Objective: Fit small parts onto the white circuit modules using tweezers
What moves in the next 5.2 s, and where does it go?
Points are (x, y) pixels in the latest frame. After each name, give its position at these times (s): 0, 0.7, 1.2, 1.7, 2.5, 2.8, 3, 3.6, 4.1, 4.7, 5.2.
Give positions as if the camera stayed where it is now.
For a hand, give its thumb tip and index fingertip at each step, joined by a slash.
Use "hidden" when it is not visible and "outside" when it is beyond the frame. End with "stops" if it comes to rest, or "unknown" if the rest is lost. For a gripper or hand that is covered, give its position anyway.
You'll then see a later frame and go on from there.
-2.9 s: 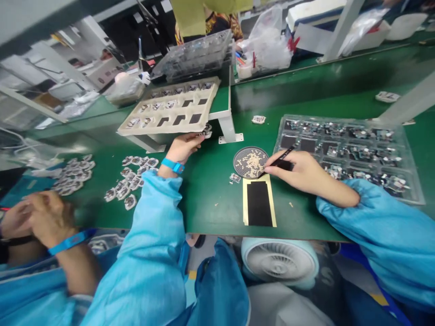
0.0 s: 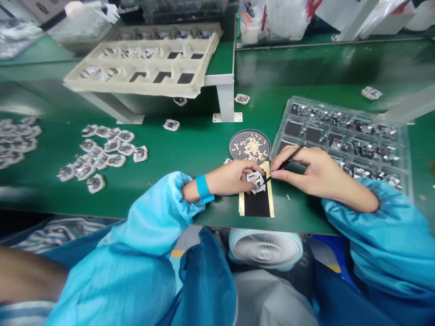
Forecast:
black tweezers: (285, 163) (281, 156) (296, 145) (296, 137) (295, 126) (286, 142) (282, 144) (282, 140) (282, 140) (279, 143) (277, 141)
white circuit module: (256, 182) (255, 182) (256, 182) (259, 165) (247, 153) (250, 150) (250, 150) (255, 143) (254, 144) (255, 149) (253, 148)
small dark circuit board: hidden hidden hidden (368, 132) (278, 131) (268, 144) (262, 143) hidden hidden hidden hidden
left hand: (256, 188)/(264, 176) (259, 191)/(265, 177) (260, 190)/(267, 177) (264, 169)/(260, 155) (257, 145)/(251, 145) (255, 143)/(250, 143) (248, 139)/(249, 138) (257, 152)/(257, 133) (257, 153)/(255, 135) (263, 155)/(257, 141) (262, 153)/(255, 148)
right hand: (272, 174)/(272, 170) (266, 168)/(266, 163) (293, 143)/(289, 146) unknown

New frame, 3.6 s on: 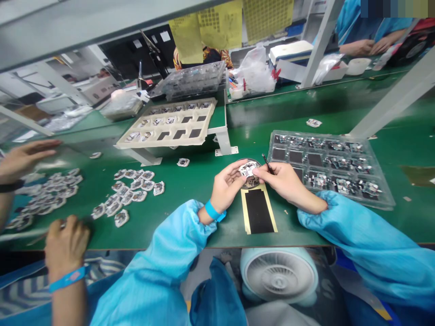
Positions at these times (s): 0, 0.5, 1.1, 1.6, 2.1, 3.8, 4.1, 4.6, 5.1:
black tweezers: (268, 165) (268, 165) (266, 167) (265, 166) (266, 168) (275, 170) stops
white circuit module: (233, 139) (233, 139) (233, 139) (233, 139) (233, 139) hidden (218, 161) (254, 178) (250, 181)
left hand: (250, 176)/(248, 162) (251, 176)/(248, 164) (255, 178)/(251, 168) (254, 176)/(250, 173) (248, 180)/(251, 174) (209, 146)/(203, 145) (230, 160)/(225, 159) (254, 180)/(253, 172) (255, 184)/(250, 175)
right hand: (253, 171)/(258, 180) (252, 171)/(259, 178) (251, 176)/(251, 174) (248, 174)/(249, 174) (256, 172)/(255, 172) (264, 178)/(264, 175) stops

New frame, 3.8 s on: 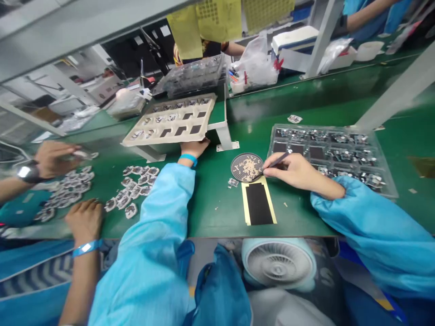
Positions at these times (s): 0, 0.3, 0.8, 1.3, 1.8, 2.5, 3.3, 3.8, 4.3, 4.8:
black tweezers: (273, 164) (273, 164) (272, 163) (272, 165) (281, 162) (275, 166) (276, 161) (275, 162) (325, 113) (299, 126)
white circuit module: hidden (217, 156) (252, 171) (249, 174) (247, 175) (250, 177) (249, 174) (249, 174) (247, 166) (242, 172)
left hand: (210, 142)/(205, 140) (230, 155)/(225, 154) (253, 174)/(253, 166) (254, 178)/(250, 169) (257, 175)/(248, 171) (255, 175)/(249, 171) (253, 169)/(249, 169) (253, 168)/(247, 169) (251, 172)/(244, 158) (254, 171)/(246, 169)
right hand: (262, 171)/(263, 169) (264, 170)/(265, 169) (263, 171)/(264, 169) (263, 172)/(265, 170) (270, 169)/(273, 165) (262, 173)/(263, 170) (263, 168)/(267, 165) (263, 168)/(267, 165) (311, 114)/(304, 124) (293, 136)/(300, 132)

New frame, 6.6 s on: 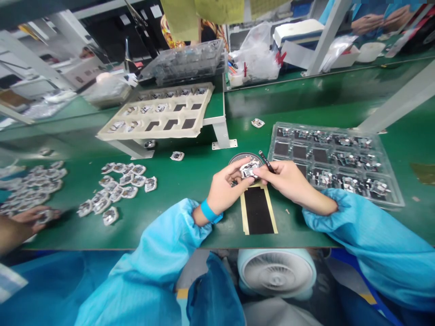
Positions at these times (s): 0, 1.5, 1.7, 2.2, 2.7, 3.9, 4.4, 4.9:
white circuit module: (249, 169) (250, 172) (249, 173) (249, 174) (251, 178) (207, 152) hidden hidden
left hand: (255, 180)/(251, 160) (256, 178)/(253, 164) (257, 177)/(256, 170) (255, 179)/(252, 172) (251, 181)/(253, 175) (207, 153)/(207, 146) (178, 147)/(175, 141) (181, 158)/(174, 152)
right hand: (253, 170)/(263, 184) (251, 177)/(254, 175) (249, 178)/(254, 175) (250, 179)/(256, 180) (263, 168)/(261, 168) (254, 171)/(255, 170) (261, 173)/(261, 168) (259, 176)/(261, 171)

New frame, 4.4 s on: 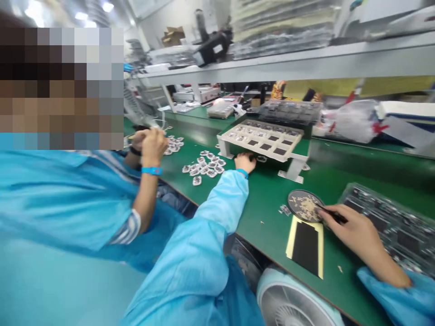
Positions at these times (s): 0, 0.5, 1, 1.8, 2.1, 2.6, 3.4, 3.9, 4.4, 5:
black tweezers: (332, 214) (331, 214) (330, 217) (353, 210) (371, 214) (337, 210) (339, 213) (370, 214) (356, 217) (350, 216)
left hand: (254, 160)/(253, 155) (253, 168)/(249, 162) (249, 171)/(247, 164) (266, 177)/(267, 170) (284, 165)/(282, 160) (284, 164)/(280, 161) (310, 215)/(316, 199) (318, 207)/(313, 202) (313, 210)/(314, 205) (314, 210)/(314, 205)
right hand: (323, 214)/(323, 210) (320, 215)/(322, 212) (321, 221)/(324, 217) (343, 207)/(341, 203) (357, 207)/(350, 212) (331, 209)/(329, 209) (327, 215)/(329, 214) (346, 211)/(353, 210) (332, 213)/(334, 212) (329, 214)/(331, 211)

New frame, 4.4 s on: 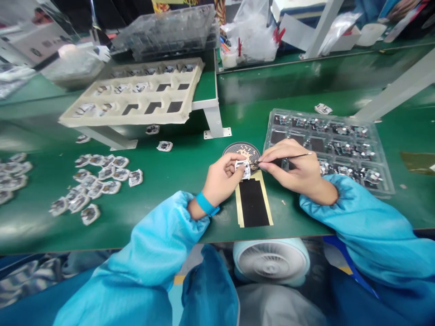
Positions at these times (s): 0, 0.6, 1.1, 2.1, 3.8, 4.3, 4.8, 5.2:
black tweezers: (282, 158) (277, 159) (276, 157) (283, 160) hidden hidden (275, 153) (267, 151)
white circuit module: (243, 169) (243, 168) (243, 168) (248, 169) hidden (241, 171) (234, 158) (242, 158)

